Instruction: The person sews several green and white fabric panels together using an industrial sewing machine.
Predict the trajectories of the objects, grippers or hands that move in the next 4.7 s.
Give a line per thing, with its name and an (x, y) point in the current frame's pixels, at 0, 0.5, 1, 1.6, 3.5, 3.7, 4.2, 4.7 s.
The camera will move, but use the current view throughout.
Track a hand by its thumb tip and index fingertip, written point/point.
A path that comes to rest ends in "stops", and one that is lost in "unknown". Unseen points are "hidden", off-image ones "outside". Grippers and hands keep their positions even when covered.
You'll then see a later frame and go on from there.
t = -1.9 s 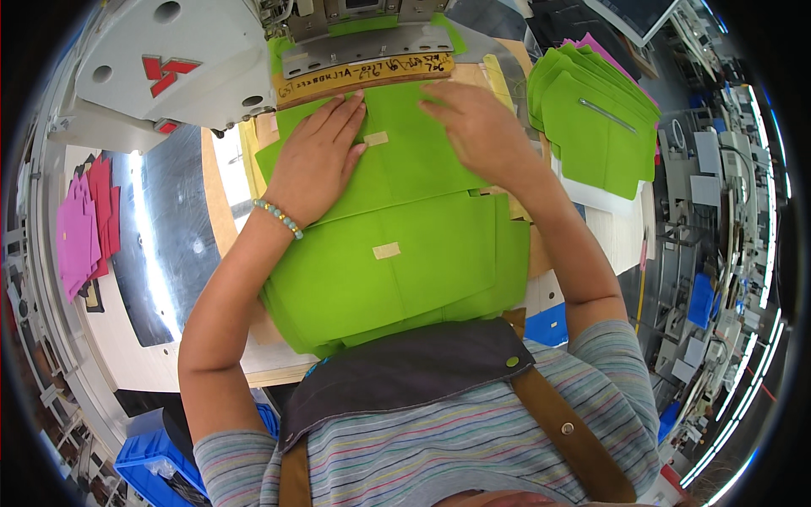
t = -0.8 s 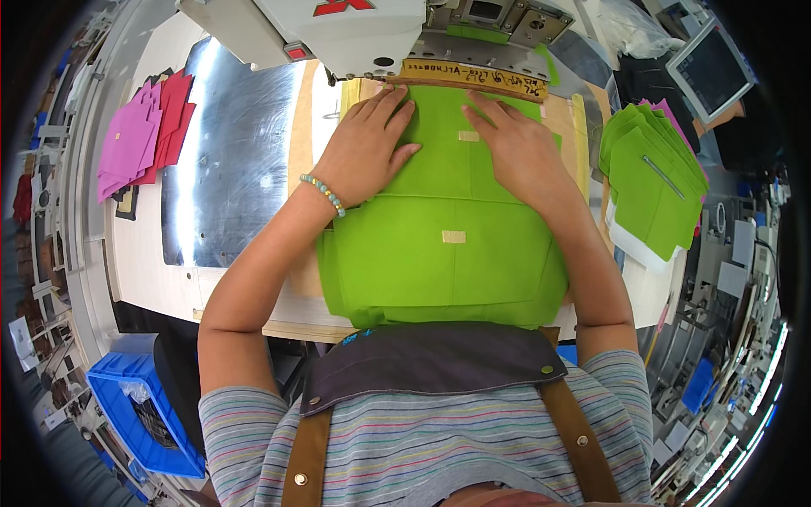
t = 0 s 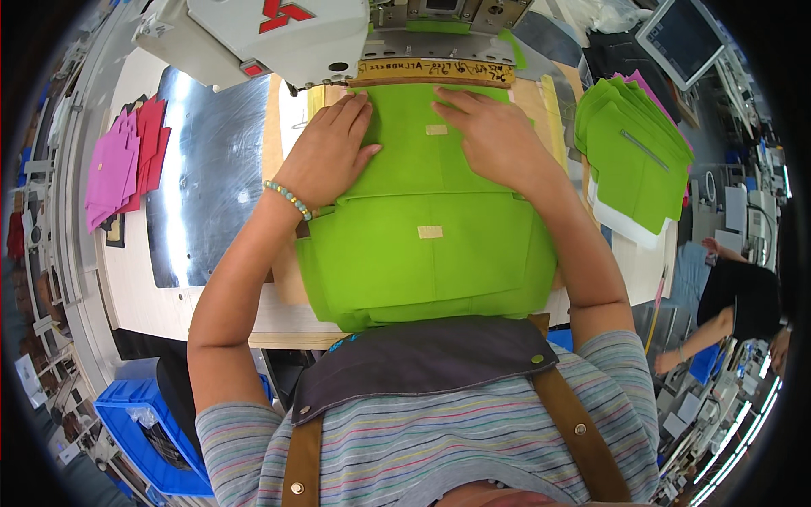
green fabric panel with zipper: (431, 138) (430, 139) (434, 139) (430, 139) (361, 151) (360, 149) (358, 148) (365, 144)
left hand: (370, 146)/(367, 103) (369, 146)/(375, 105) (376, 149)/(375, 107) (373, 147)/(373, 105) (333, 148)/(349, 115) (331, 146)/(350, 111) (330, 145)/(349, 108) (335, 141)/(347, 115)
right hand: (474, 133)/(443, 108) (470, 134)/(443, 110) (473, 133)/(443, 106) (473, 132)/(441, 106) (387, 132)/(366, 111) (387, 129)/(367, 108) (388, 128)/(366, 106) (411, 133)/(397, 112)

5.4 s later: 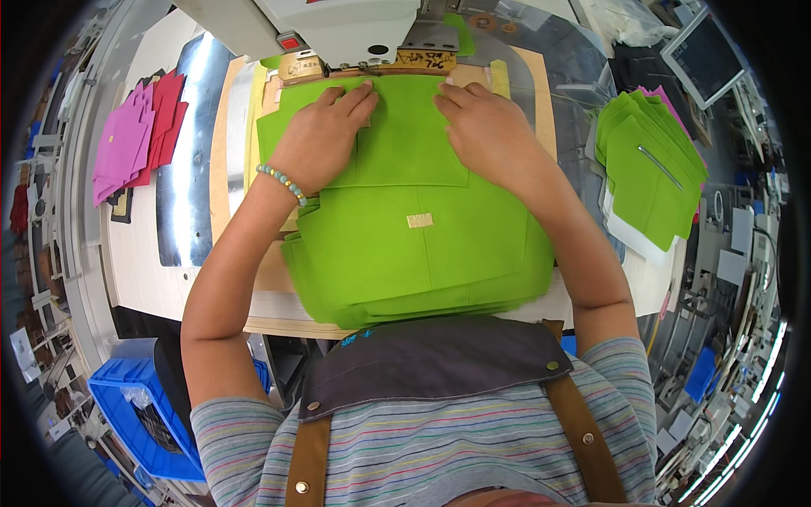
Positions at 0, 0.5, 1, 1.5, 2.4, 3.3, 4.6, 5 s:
green fabric panel with zipper: (371, 131) (338, 131) (308, 136) (310, 132) (401, 137) (467, 138) (533, 272) (498, 242)
stack of green fabric panels: (418, 243) (418, 243) (418, 243) (418, 243) (462, 281) (501, 278) (459, 328) (459, 328)
left hand: (346, 126)/(369, 95) (350, 133)/(383, 97) (333, 135)/(363, 94) (318, 173)/(331, 132) (383, 279)/(403, 227) (387, 114)/(371, 88) (457, 182)/(467, 177) (430, 157)/(445, 152)
right hand: (461, 127)/(444, 103) (430, 123)/(417, 102) (406, 123)/(387, 100) (435, 159)/(418, 129) (510, 211)/(509, 183) (536, 215)/(561, 208) (621, 224)/(612, 167) (557, 214)/(557, 172)

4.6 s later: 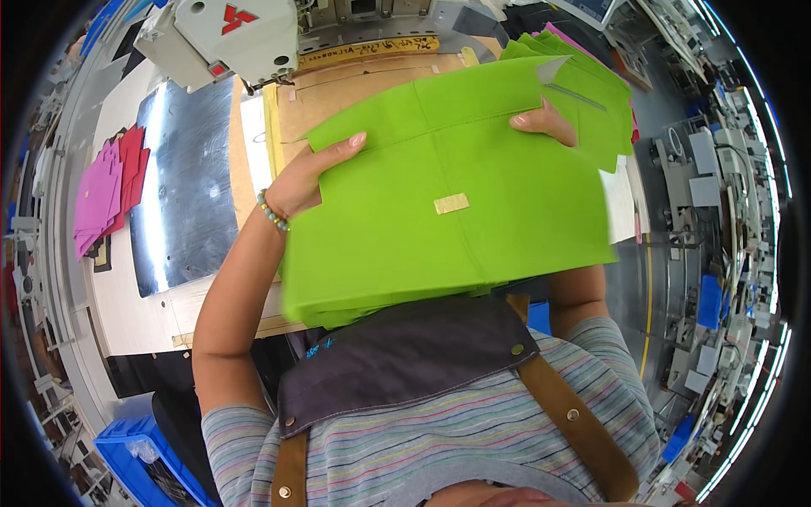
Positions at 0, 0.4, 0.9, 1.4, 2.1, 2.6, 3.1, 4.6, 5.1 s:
green fabric panel with zipper: (446, 184) (411, 175) (405, 174) (414, 163) (414, 160) (413, 162) (401, 170) (383, 159) (384, 161)
left hand: (355, 130)/(371, 132) (338, 127)/(352, 123) (329, 126)/(349, 130) (351, 145)/(359, 132) (346, 142)/(355, 131) (344, 144)/(353, 133) (349, 140)/(359, 130) (369, 138)/(364, 130) (377, 144)/(373, 134)
right hand: (513, 118)/(489, 80) (453, 133)/(451, 109) (434, 127)/(441, 102) (461, 114)/(465, 99) (458, 115)/(461, 97) (458, 117)/(461, 98) (443, 120)/(445, 102) (394, 136)/(376, 158) (388, 139)/(378, 161)

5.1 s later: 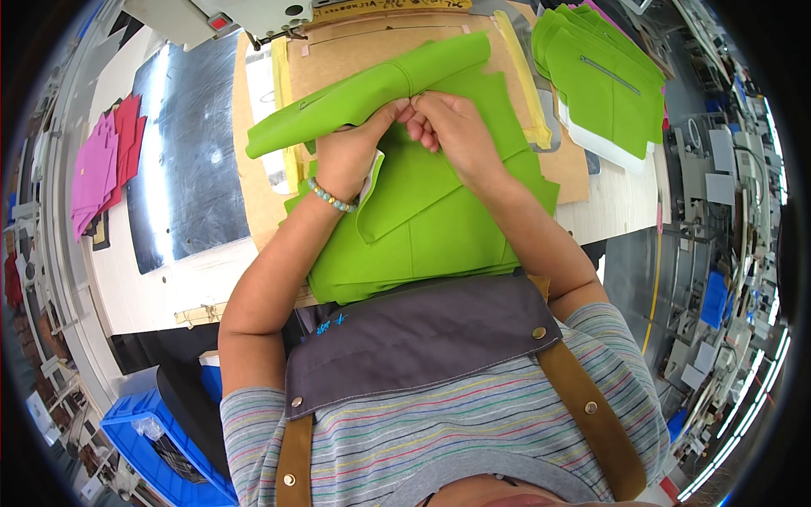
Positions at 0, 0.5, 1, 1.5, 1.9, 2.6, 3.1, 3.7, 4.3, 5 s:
left hand: (400, 105)/(395, 93) (404, 103)/(400, 94) (388, 97)/(383, 87) (393, 107)/(383, 88) (402, 108)/(391, 89) (384, 97)/(381, 86) (377, 93)/(375, 80) (385, 96)/(379, 85) (381, 94)/(390, 98) (393, 109)/(383, 94)
right hand: (412, 99)/(400, 123) (406, 109)/(405, 125) (497, 52)/(501, 53) (461, 66)/(465, 72) (459, 68)/(469, 68) (463, 66)/(466, 65) (456, 68)/(471, 49) (415, 111)/(410, 95) (404, 114)/(398, 107) (441, 72)/(436, 76)

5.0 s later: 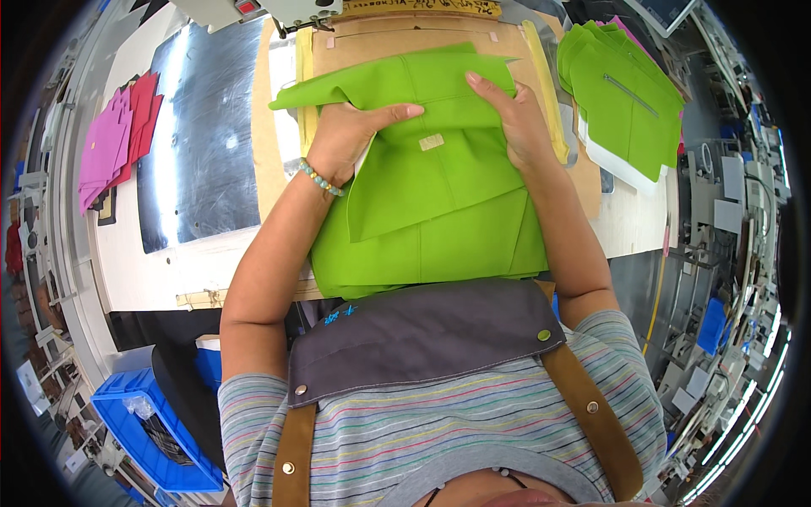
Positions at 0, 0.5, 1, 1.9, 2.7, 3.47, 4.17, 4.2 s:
green fabric panel with zipper: (426, 132) (426, 132) (427, 132) (418, 126) (407, 109) (407, 103) (414, 125) (413, 125)
right hand: (469, 79)/(462, 82) (468, 81)/(460, 78) (469, 81)/(461, 79) (487, 67)/(478, 66) (501, 69)/(497, 57) (506, 70)/(504, 59) (479, 79)/(474, 69) (476, 81)/(471, 71)

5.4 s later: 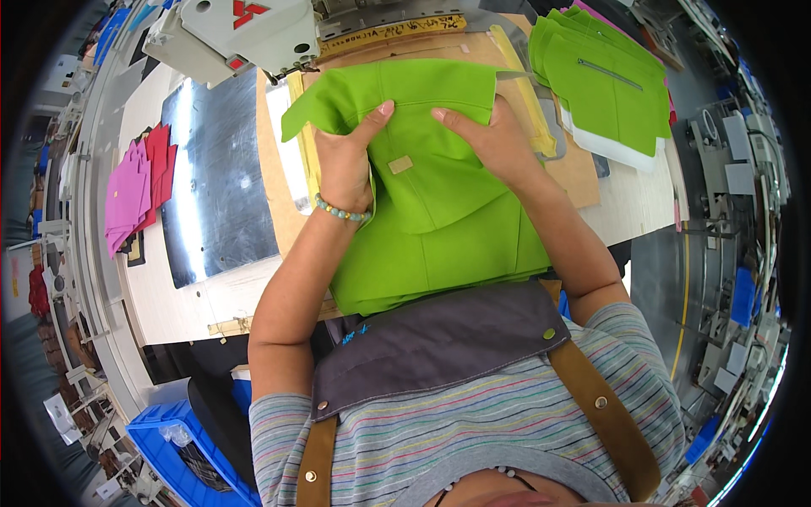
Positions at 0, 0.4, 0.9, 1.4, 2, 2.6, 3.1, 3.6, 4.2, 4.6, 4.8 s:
green fabric panel with zipper: (412, 142) (411, 143) (416, 151) (420, 153) (414, 153) (416, 150) (693, 241) (614, 349) (581, 286) (574, 282) (571, 286)
left hand: (392, 105)/(366, 87) (387, 107)/(368, 90) (396, 119)/(383, 101) (398, 126)/(386, 109) (399, 131)/(384, 112) (408, 125)/(385, 100) (310, 117)/(325, 100) (318, 128)/(329, 117) (297, 134)/(309, 120) stops
right hand: (436, 113)/(428, 102) (437, 112)/(431, 100) (426, 119)/(429, 93) (425, 120)/(429, 98) (417, 128)/(424, 110) (442, 116)/(435, 111) (761, 233)/(767, 219) (649, 342)/(659, 332) (596, 308)/(594, 304) (582, 308)/(582, 307) (582, 310)/(581, 309)

